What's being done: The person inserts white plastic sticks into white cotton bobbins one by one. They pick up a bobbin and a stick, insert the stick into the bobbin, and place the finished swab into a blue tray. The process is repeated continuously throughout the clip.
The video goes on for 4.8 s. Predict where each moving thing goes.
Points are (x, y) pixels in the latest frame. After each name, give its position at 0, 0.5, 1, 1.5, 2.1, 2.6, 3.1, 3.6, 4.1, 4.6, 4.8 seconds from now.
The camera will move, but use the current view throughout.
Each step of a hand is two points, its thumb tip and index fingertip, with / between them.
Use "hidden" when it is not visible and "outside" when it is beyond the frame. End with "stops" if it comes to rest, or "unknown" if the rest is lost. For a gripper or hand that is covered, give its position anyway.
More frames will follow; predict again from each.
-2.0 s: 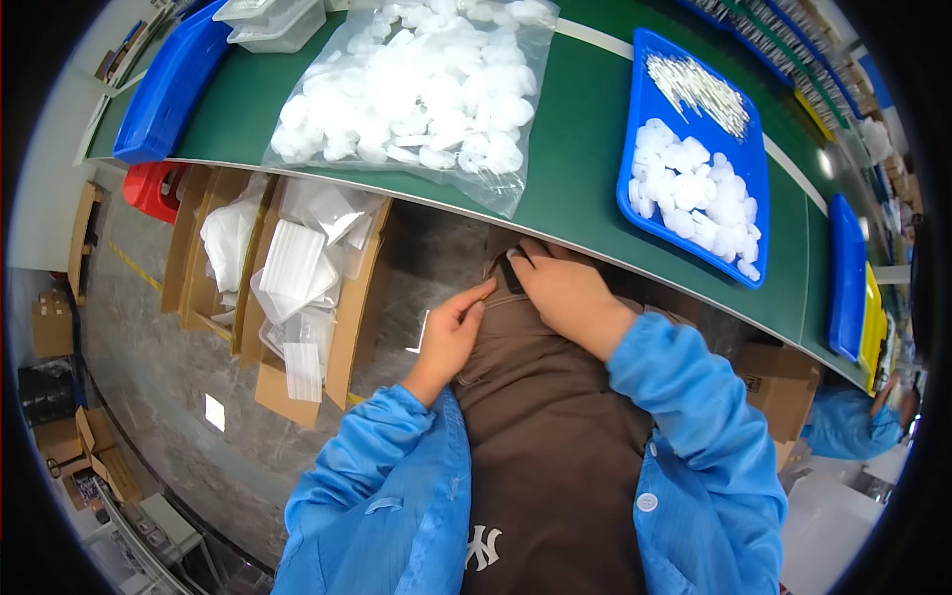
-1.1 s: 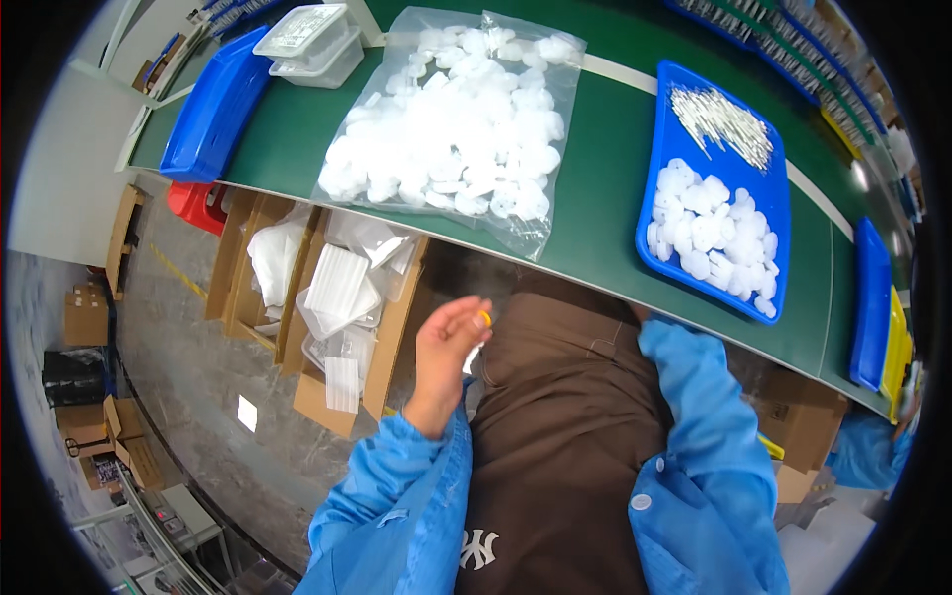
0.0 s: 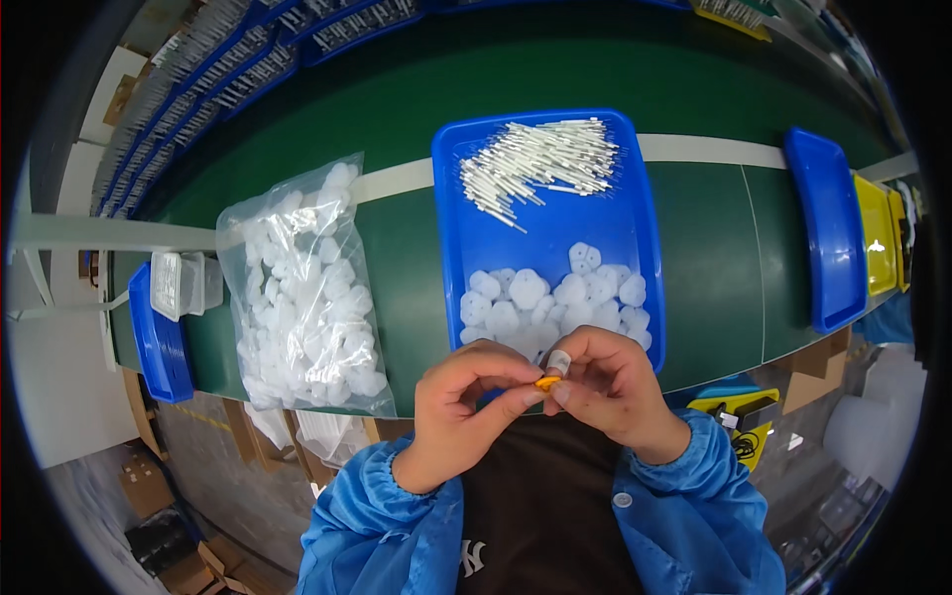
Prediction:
orange finger cot: (547, 382) (570, 328) (535, 324) (547, 328) (556, 386) (596, 400) (619, 414) (606, 374) (606, 412) (582, 434) (790, 243)
left hand: (536, 397)/(531, 371) (522, 337)/(537, 304) (531, 331)/(524, 302) (533, 343)/(528, 319) (557, 425)/(572, 373) (610, 438)/(632, 351) (628, 433)/(651, 375) (607, 415)/(614, 374) (637, 444)/(639, 395) (618, 461)/(618, 421) (578, 442)/(591, 375)
right hand: (550, 397)/(545, 372) (570, 340)/(570, 325) (545, 343)/(548, 308) (544, 338)/(546, 310) (545, 388)/(562, 329) (567, 410)/(594, 331) (597, 406)/(621, 336) (573, 373)/(588, 282) (563, 402)/(581, 328) (565, 426)/(569, 379) (786, 228)/(794, 205)

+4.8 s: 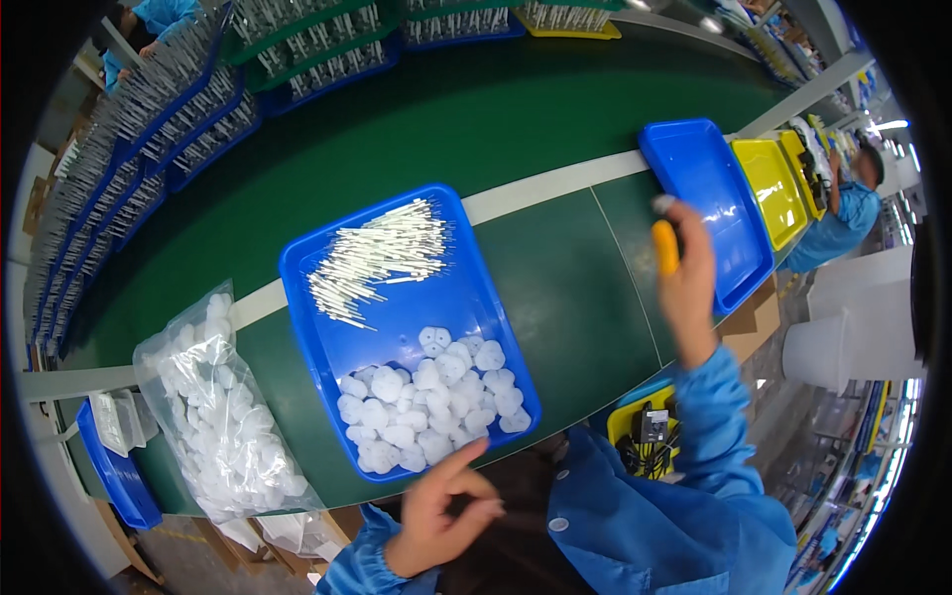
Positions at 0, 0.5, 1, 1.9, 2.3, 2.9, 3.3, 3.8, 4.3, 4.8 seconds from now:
orange finger cot: (665, 247) (743, 213) (548, 329) (470, 326) (439, 384) (456, 400) hidden hidden hidden hidden
blue plastic tray: (714, 208) (718, 167) (584, 272) (596, 274) stops
white round bobbin: hidden hidden hidden (394, 363) (382, 370) (349, 344) stops
thin white stick: hidden hidden hidden (438, 319) (401, 374) (422, 330) (434, 305) stops
left hand: (488, 498)/(477, 440) (341, 441)/(365, 413) (335, 438)/(355, 402) (395, 392)/(385, 357) (378, 386)/(382, 345) (455, 445)/(434, 378) (442, 529)/(449, 521) (465, 579)/(485, 574) (416, 546)/(428, 536) (369, 479)/(368, 477)
right hand: (657, 233)/(662, 207) (745, 208)/(747, 194) (537, 321)/(539, 288) (445, 331)/(441, 302) (417, 382)/(416, 360) (431, 404)/(419, 315) (430, 506)/(400, 432) (467, 551)/(427, 522) (492, 542)/(455, 517) (466, 542)/(440, 532)

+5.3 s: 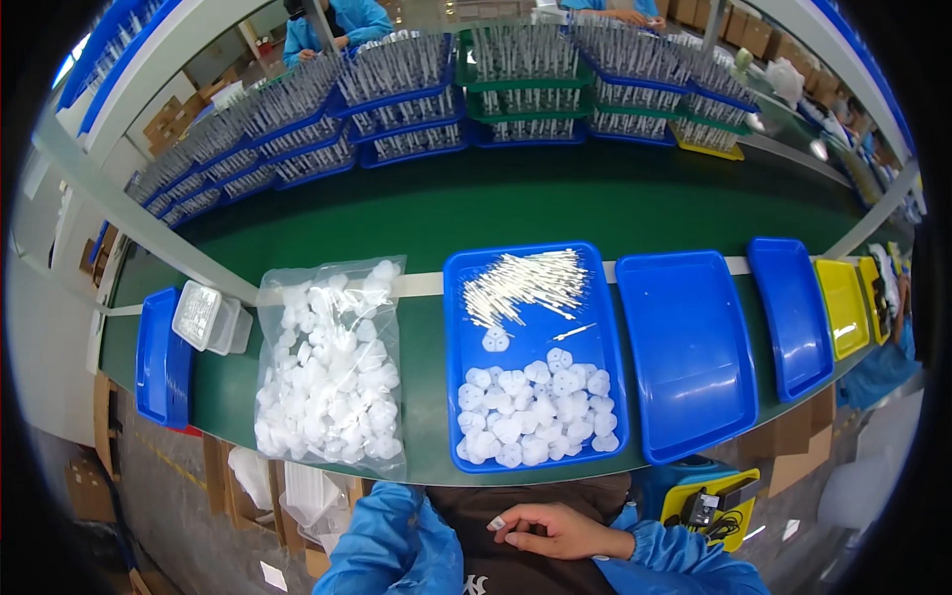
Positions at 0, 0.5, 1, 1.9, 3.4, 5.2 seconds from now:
white round bobbin: (495, 341) (495, 341) (495, 341) (495, 341) (527, 353) (523, 367)
left hand: (437, 444)/(433, 442) (435, 446)/(431, 444) (444, 453)/(440, 450) (451, 445)/(448, 441) (526, 377)/(526, 335) (531, 395)/(526, 349)
right hand: (506, 541)/(489, 525) (514, 538)/(497, 522) (503, 545)/(489, 530) (554, 542)/(542, 527) (553, 375)/(556, 355) (553, 388)/(557, 349)

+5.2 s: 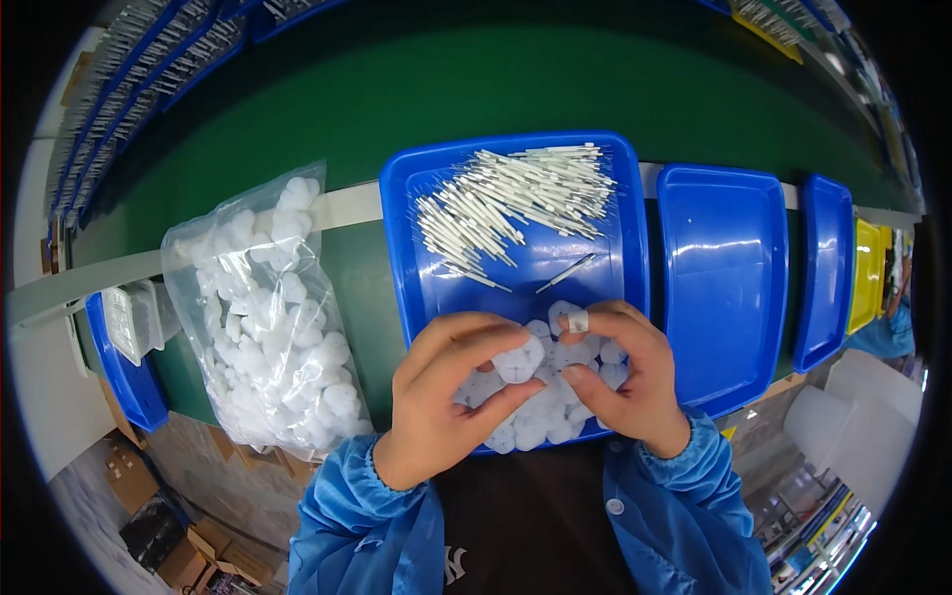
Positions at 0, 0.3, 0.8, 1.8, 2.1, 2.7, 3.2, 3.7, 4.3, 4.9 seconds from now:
white round bobbin: (518, 358) (536, 368) (526, 383) (509, 346) (507, 347) (515, 353) (508, 356) (531, 364) (546, 375) (449, 390)
thin white stick: (565, 272) (565, 272) (565, 272) (552, 367) (546, 370) (540, 360) (539, 359) hidden hidden (440, 451)
thin white stick: hidden hidden hidden (534, 389) (528, 379) (535, 390) (545, 387) hidden hidden (466, 451)
left hand: (527, 386)/(522, 332) (534, 392)/(535, 344) (535, 431)/(533, 385) (507, 365)/(511, 322) (497, 363)/(509, 325) (503, 372)/(518, 336) (502, 375)/(514, 336) (528, 389)/(528, 339) (524, 396)/(548, 357) (466, 406)/(449, 363)
right hand: (558, 375)/(568, 325) (547, 380)/(552, 339) (583, 357)/(578, 331) (553, 381)/(561, 361) (544, 386)/(549, 364) (527, 376)/(540, 369) (529, 362)/(543, 357) (555, 379)/(567, 337) (556, 383)/(561, 353) (503, 303)/(502, 293)

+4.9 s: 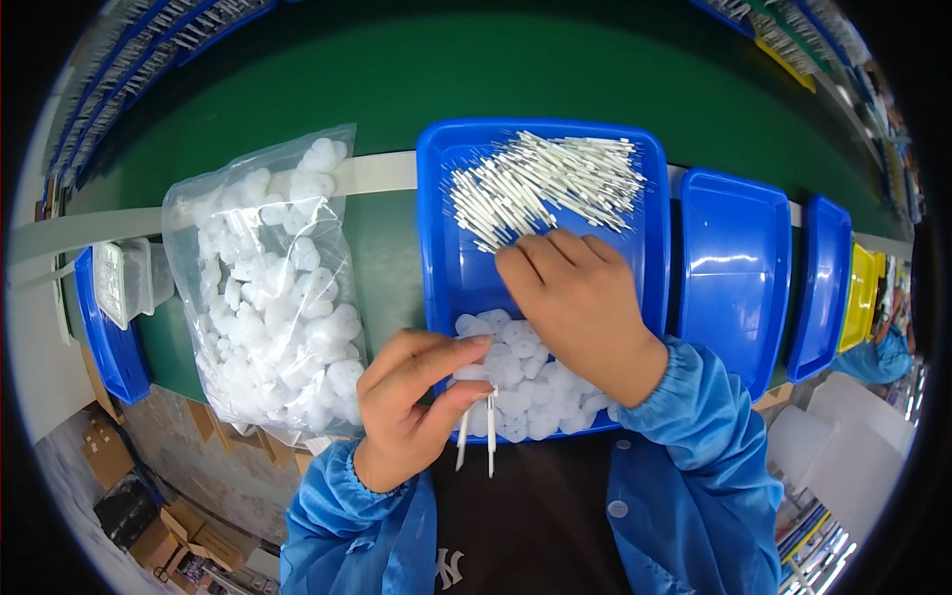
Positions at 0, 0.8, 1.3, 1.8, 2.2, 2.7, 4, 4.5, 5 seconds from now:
white round bobbin: (474, 372) (544, 314) (540, 320) (553, 330) (549, 338) (570, 352) (604, 267) (668, 248) (779, 218)
thin white stick: (463, 436) (547, 360) (554, 359) (562, 367) (572, 368) hidden (633, 263) (700, 253) (799, 223)
thin white stick: (491, 436) (557, 363) (560, 359) (567, 372) (576, 372) hidden hidden (697, 264) (798, 228)
thin white stick: hidden (588, 348) (575, 339) (572, 338) (571, 332) hidden hidden (703, 241) (800, 216)
left hand: (491, 389)/(479, 342) (513, 358)/(535, 299) (506, 359)/(535, 312) (512, 360)/(544, 318) (513, 364)/(541, 320) (559, 390)/(564, 330) (553, 304)/(582, 236) (522, 272)/(549, 233) (445, 331)/(465, 302)
right hand: (529, 288)/(530, 277) (575, 368)/(587, 348) (571, 368)/(578, 345) (546, 362)/(559, 357) (546, 350)/(563, 345) (571, 366)/(588, 341) (608, 292)/(617, 274) (676, 263)/(682, 253) (760, 241)/(768, 235)

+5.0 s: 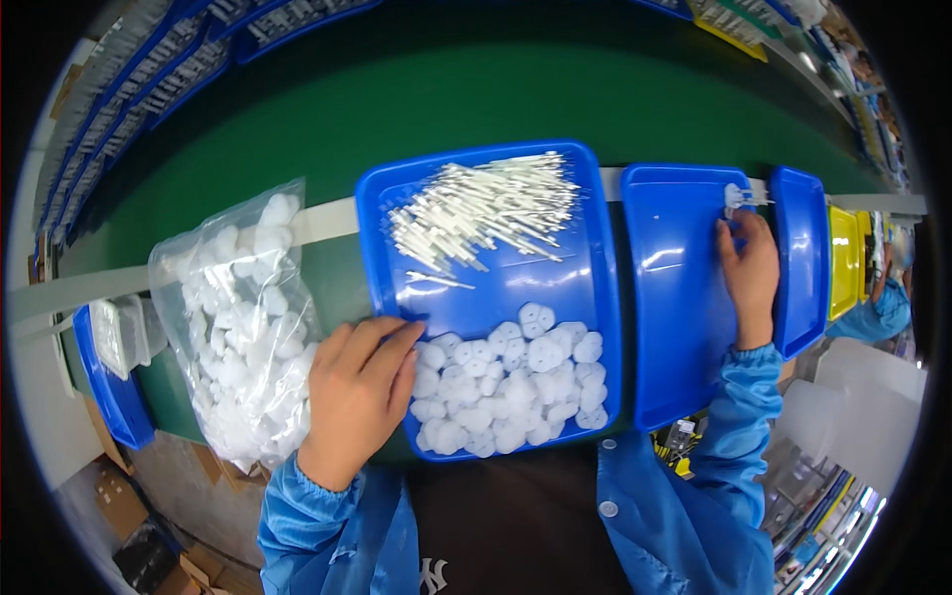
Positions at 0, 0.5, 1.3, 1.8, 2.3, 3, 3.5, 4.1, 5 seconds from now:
white round bobbin: hidden (422, 360) (480, 359) (467, 354) (475, 361) (471, 375) (485, 384) (495, 386) (477, 357)
thin white stick: hidden hidden (507, 373) (506, 366) (496, 368) (486, 363) hidden hidden (505, 410)
left hand: (401, 358)/(414, 330) (420, 375)/(426, 360) (474, 376)/(469, 335) (463, 372)/(468, 333) (469, 379)/(477, 337) (471, 391)/(473, 345) (495, 398)/(492, 356) (495, 409)/(501, 370) (472, 377)/(480, 329)
right hand: (719, 225)/(727, 217) (465, 304)/(447, 287) (512, 390)/(518, 370) (513, 385)/(517, 366) (491, 388)/(494, 381) (489, 377)/(501, 362) (506, 391)/(504, 348) (502, 393)/(505, 364) (516, 382)/(522, 359)

